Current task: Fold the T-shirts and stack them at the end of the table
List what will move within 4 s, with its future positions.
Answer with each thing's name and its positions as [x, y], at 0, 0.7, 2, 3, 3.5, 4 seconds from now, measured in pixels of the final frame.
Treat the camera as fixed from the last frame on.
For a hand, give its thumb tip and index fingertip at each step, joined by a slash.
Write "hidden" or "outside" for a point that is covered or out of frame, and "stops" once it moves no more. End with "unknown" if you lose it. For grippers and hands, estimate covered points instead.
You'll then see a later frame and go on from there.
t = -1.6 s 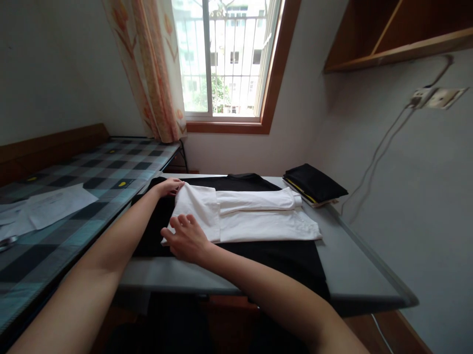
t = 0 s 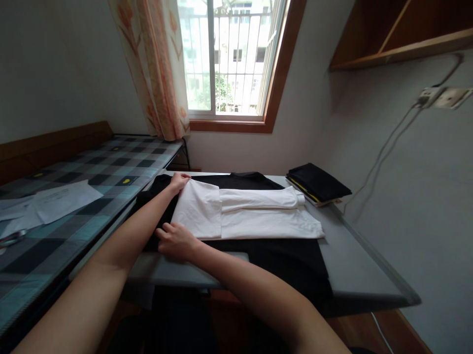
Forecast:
left hand: [193, 179]/[191, 178] [191, 176]/[189, 178] [215, 186]/[210, 187] [228, 198]/[226, 193] [206, 200]/[202, 191] [227, 222]/[227, 204]
right hand: [160, 246]/[166, 248] [161, 242]/[164, 245] [213, 218]/[222, 220] [272, 200]/[272, 201] [299, 210]/[307, 218] [304, 218]/[319, 223]

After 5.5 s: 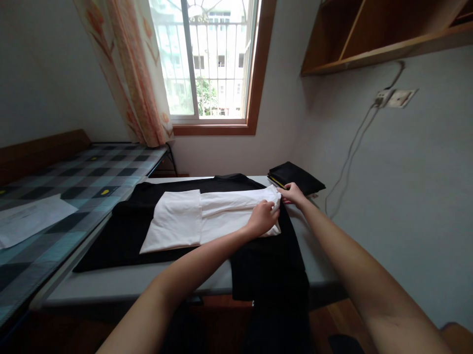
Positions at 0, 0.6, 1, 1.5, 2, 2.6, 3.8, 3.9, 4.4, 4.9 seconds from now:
white T-shirt: [214, 217] [206, 217] [200, 216] [202, 214] [203, 214] [202, 215] [203, 215] [203, 215] [202, 215] [198, 213]
left hand: [277, 211]/[276, 214] [253, 215]/[259, 208] [221, 235]/[223, 233] [220, 229]/[221, 222] [223, 233]/[223, 218] [247, 239]/[255, 232] [220, 241]/[223, 238] [220, 243]/[224, 239] [190, 244]/[200, 240] [197, 234]/[201, 236]
right hand: [275, 189]/[283, 187] [246, 175]/[244, 162] [214, 195]/[210, 186] [222, 182]/[221, 183] [232, 187]/[232, 191] [236, 185]/[234, 189] [217, 185]/[219, 188] [217, 185]/[218, 187] [196, 189]/[200, 192] unknown

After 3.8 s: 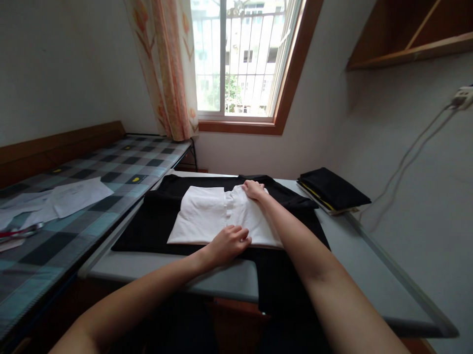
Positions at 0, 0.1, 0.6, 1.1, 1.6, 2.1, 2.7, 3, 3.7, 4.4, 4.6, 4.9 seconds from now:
left hand: [245, 244]/[248, 242] [245, 247]/[249, 243] [215, 243]/[225, 240] [223, 234]/[226, 236] [224, 240]/[228, 240] [227, 245]/[230, 243] [207, 215]/[208, 200] [206, 215]/[208, 199] [232, 218]/[237, 210] [229, 217]/[229, 210] [234, 227]/[236, 213] [236, 230]/[241, 209]
right hand: [242, 185]/[243, 188] [242, 185]/[242, 187] [220, 187]/[223, 190] unknown

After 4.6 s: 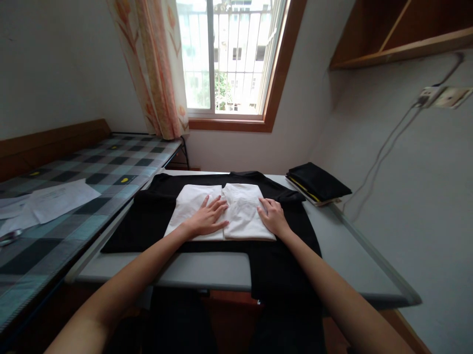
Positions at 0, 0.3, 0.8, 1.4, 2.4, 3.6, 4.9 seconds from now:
white T-shirt: [222, 210] [221, 210] [222, 211] [240, 210] [215, 210] [214, 212] [220, 204]
left hand: [227, 222]/[229, 208] [229, 225]/[233, 205] [222, 214]/[226, 206] [214, 214]/[215, 200] [210, 199]/[208, 195] [212, 206]/[211, 192] [202, 177]/[198, 171]
right hand: [259, 207]/[259, 199] [263, 202]/[264, 205] [257, 203]/[259, 205] [276, 203]/[277, 201] [223, 192]/[223, 190] [221, 212]/[221, 198] [236, 206]/[242, 193]

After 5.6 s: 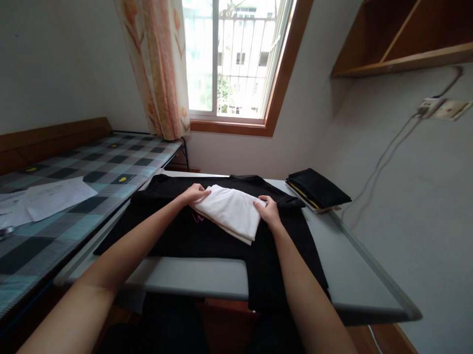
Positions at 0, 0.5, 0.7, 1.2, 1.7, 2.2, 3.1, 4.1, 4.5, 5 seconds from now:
left hand: [211, 192]/[204, 194] [213, 186]/[206, 193] [206, 198]/[198, 203] [209, 190]/[202, 196] [206, 187]/[203, 193] [205, 188]/[201, 194] [204, 194]/[206, 191] [212, 217]/[215, 203] [201, 230]/[214, 227] [198, 224]/[207, 224]
right hand: [255, 202]/[258, 198] [259, 195]/[265, 189] [254, 200]/[262, 194] [257, 200]/[259, 206] [258, 201]/[259, 207] [257, 202]/[258, 209] [259, 200]/[261, 195] [242, 218]/[247, 205] [248, 240]/[243, 233] [254, 229]/[245, 224]

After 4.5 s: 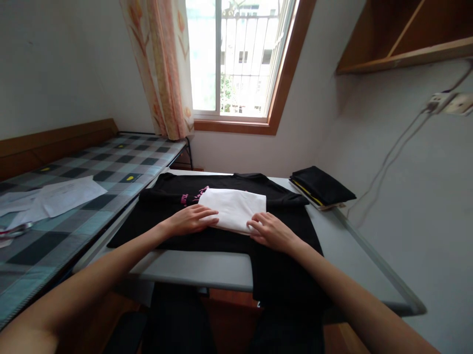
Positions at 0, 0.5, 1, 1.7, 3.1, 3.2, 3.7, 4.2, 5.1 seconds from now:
white T-shirt: [232, 209] [232, 208] [245, 206] [238, 220] stops
left hand: [207, 225]/[220, 223] [204, 219]/[212, 220] [215, 181]/[215, 176] [233, 205]/[235, 197] [212, 196]/[206, 198] [211, 197]/[206, 195] [213, 205]/[208, 196] [221, 198]/[221, 193] [244, 224]/[241, 203]
right hand: [253, 235]/[248, 228] [259, 225]/[249, 219] [278, 175]/[271, 173] [249, 196]/[247, 196] [257, 198]/[255, 199] stops

